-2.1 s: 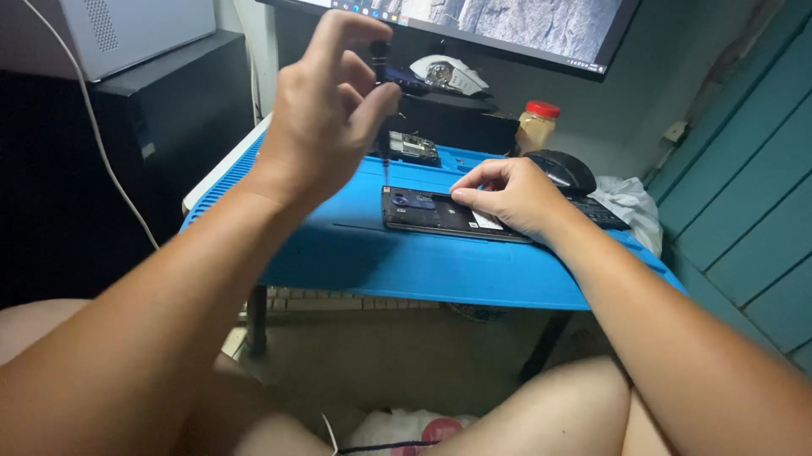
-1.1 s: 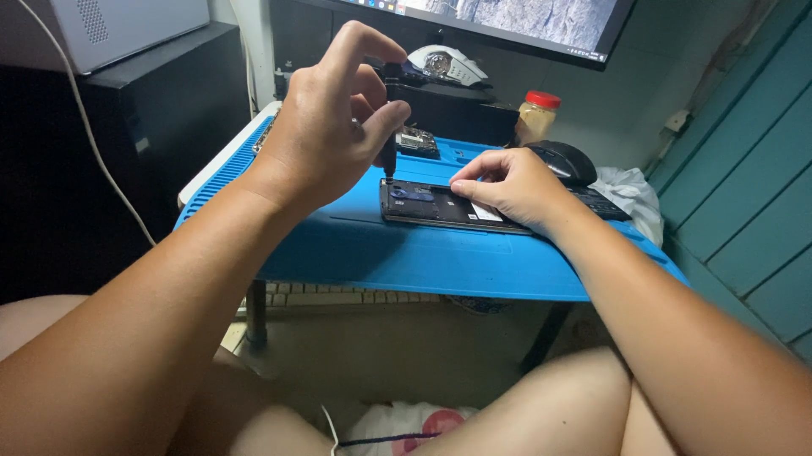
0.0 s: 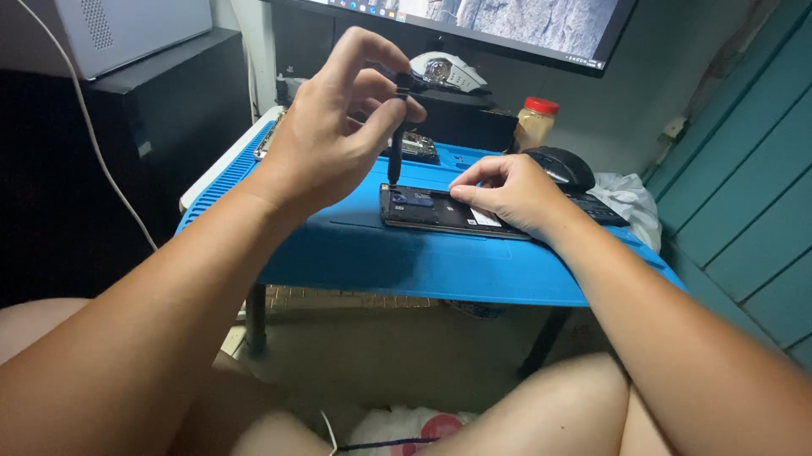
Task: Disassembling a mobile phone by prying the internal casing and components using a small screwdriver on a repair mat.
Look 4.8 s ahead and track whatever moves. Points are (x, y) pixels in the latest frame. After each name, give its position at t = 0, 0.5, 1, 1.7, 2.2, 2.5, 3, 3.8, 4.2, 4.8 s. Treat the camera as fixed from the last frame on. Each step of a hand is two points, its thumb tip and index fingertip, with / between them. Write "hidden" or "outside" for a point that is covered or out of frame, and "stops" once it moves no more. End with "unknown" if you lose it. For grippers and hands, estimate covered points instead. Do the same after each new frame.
black precision screwdriver: (398, 134) (399, 133) (406, 131) (400, 134) (403, 133) (401, 133) (399, 127) (349, 105) (349, 107) (329, 88)
black phone with white label: (455, 213) (455, 213) (456, 213) (455, 213) (455, 212) (456, 211) (456, 212) (457, 211) (457, 213) (501, 172)
left hand: (402, 102)/(403, 69) (417, 116)/(407, 75) (413, 115)/(417, 74) (411, 118)/(408, 72) (413, 124)/(415, 71) (409, 123)/(411, 72) (409, 137)/(407, 70) (352, 88)/(328, 38) (352, 88)/(327, 38) (332, 64)/(286, 11)
right hand: (451, 191)/(451, 196) (452, 191)/(450, 195) (452, 192)/(451, 196) (451, 192)/(450, 195) (452, 191)/(451, 195) (452, 191)/(451, 195) (452, 192)/(450, 194) (471, 204)/(473, 193) (490, 235)/(468, 193) (556, 156)/(532, 131)

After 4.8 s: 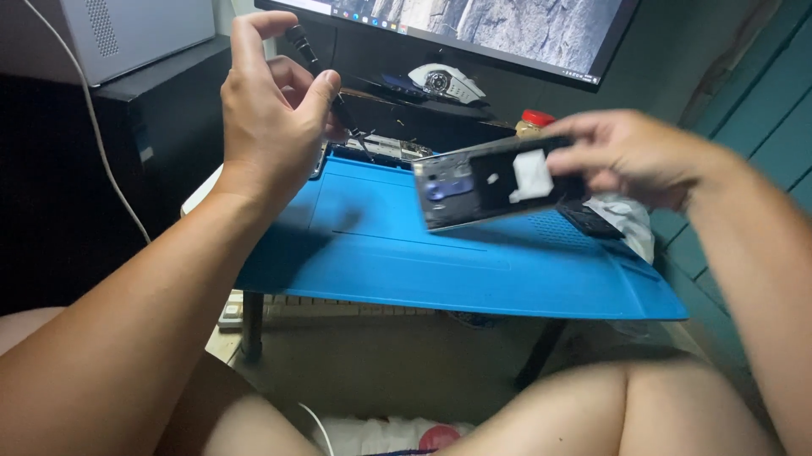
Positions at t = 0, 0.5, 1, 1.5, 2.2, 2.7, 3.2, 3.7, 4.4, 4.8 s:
black precision screwdriver: (332, 98) (324, 93) (327, 97) (337, 115) (344, 124) (344, 126) (346, 119) (355, 131) (363, 141) (367, 143)
black phone with white label: (500, 182) (477, 143) (487, 212) (464, 230) (460, 229) (457, 226) (449, 223) stops
left hand: (336, 74)/(293, 22) (326, 67)/(283, 18) (328, 74)/(284, 27) (339, 98)/(306, 53) (345, 108)/(319, 65) (345, 107)/(316, 68) (346, 99)/(317, 59) (357, 111)/(334, 67) (371, 122)/(349, 73) (379, 128)/(356, 78)
right hand: (553, 167)/(530, 143) (481, 106)/(529, 92) (446, 171)/(439, 152) (412, 194)/(402, 199) (412, 190)/(402, 198) (413, 187)/(401, 193) (401, 189)/(389, 183) (407, 196)/(391, 194) stops

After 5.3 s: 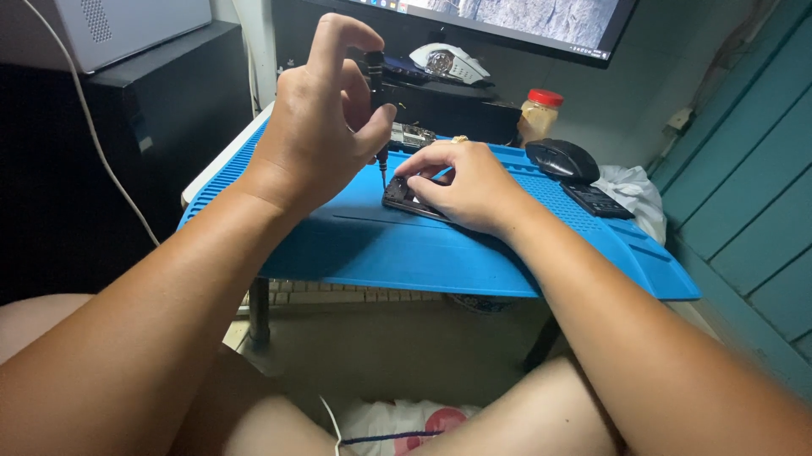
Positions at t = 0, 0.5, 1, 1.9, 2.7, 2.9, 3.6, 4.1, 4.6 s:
black precision screwdriver: (379, 122) (386, 122) (385, 126) (389, 125) (388, 124) (390, 124) (389, 124) (394, 125) (303, 82)
left hand: (387, 112)/(377, 49) (392, 116)/(388, 53) (404, 109)/(391, 58) (403, 107)/(401, 58) (402, 112)/(400, 62) (402, 107)/(403, 62) (406, 112)/(402, 64) (406, 118)/(410, 64) (304, 55)/(280, 19)

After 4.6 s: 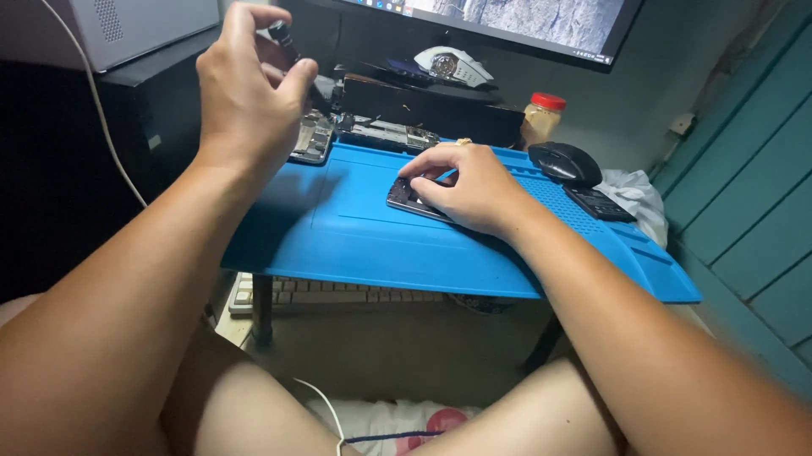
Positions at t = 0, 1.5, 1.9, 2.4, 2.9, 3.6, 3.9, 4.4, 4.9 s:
black precision screwdriver: (310, 84) (282, 94) (286, 94) (285, 93) (287, 94) (288, 94) (284, 91) (290, 95) (290, 96)
left hand: (311, 57)/(288, 21) (277, 57)/(258, 38) (278, 48)/(267, 30) (278, 45)/(268, 27) (285, 48)/(271, 31) (285, 43)/(277, 29) (281, 39)/(270, 26) (287, 47)/(280, 33) (288, 45)/(279, 33)

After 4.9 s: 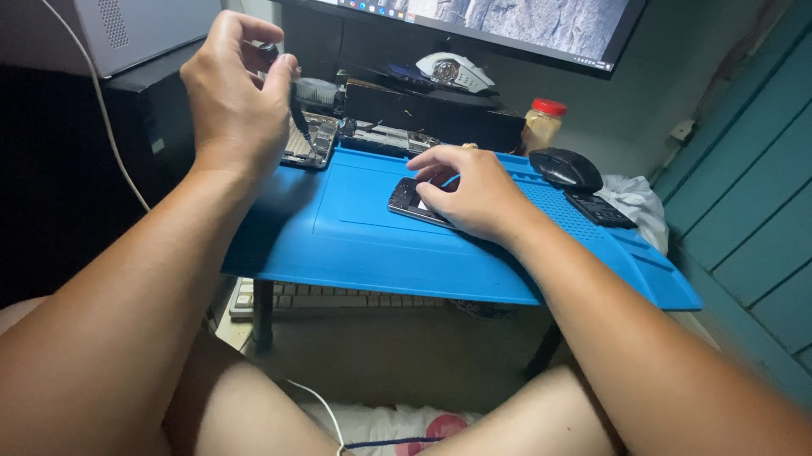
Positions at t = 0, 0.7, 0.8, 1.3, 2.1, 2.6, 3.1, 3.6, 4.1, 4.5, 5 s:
black precision screwdriver: (292, 101) (293, 100) (291, 100) (287, 101) (264, 112) (262, 115) (263, 114) (262, 112) (265, 106) (289, 89) (382, 113)
left hand: (291, 52)/(282, 40) (291, 52)/(282, 38) (290, 53)/(279, 38) (282, 52)/(271, 40) (231, 67)/(228, 56) (221, 91)/(225, 55) (224, 80)/(224, 47) (224, 79)/(226, 45) (230, 68)/(233, 35) (275, 53)/(263, 23) (369, 74)/(362, 49)
right hand: (420, 187)/(405, 171) (422, 189)/(405, 187) (422, 188)/(406, 188) (423, 183)/(407, 187) (420, 185)/(406, 190) (419, 184)/(405, 190) (419, 186)/(405, 189) (419, 186)/(405, 189) (419, 183)/(404, 184) (410, 179)/(401, 167) (418, 161)/(412, 187)

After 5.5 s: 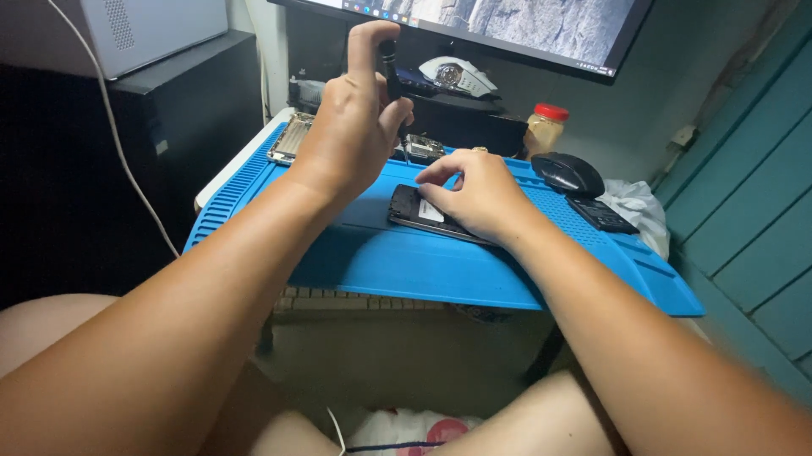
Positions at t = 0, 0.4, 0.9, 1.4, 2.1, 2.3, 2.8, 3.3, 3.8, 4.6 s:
black precision screwdriver: (397, 103) (398, 118) (402, 124) (409, 130) (408, 129) (410, 128) (409, 127) (380, 116) (360, 102) (380, 135)
left hand: (403, 104)/(397, 36) (407, 123)/(405, 54) (409, 126)/(409, 64) (416, 137)/(424, 68) (412, 138)/(422, 66) (409, 140)/(425, 64) (409, 143)/(424, 65) (390, 126)/(370, 111) (377, 103)/(361, 90) (395, 140)/(381, 69)

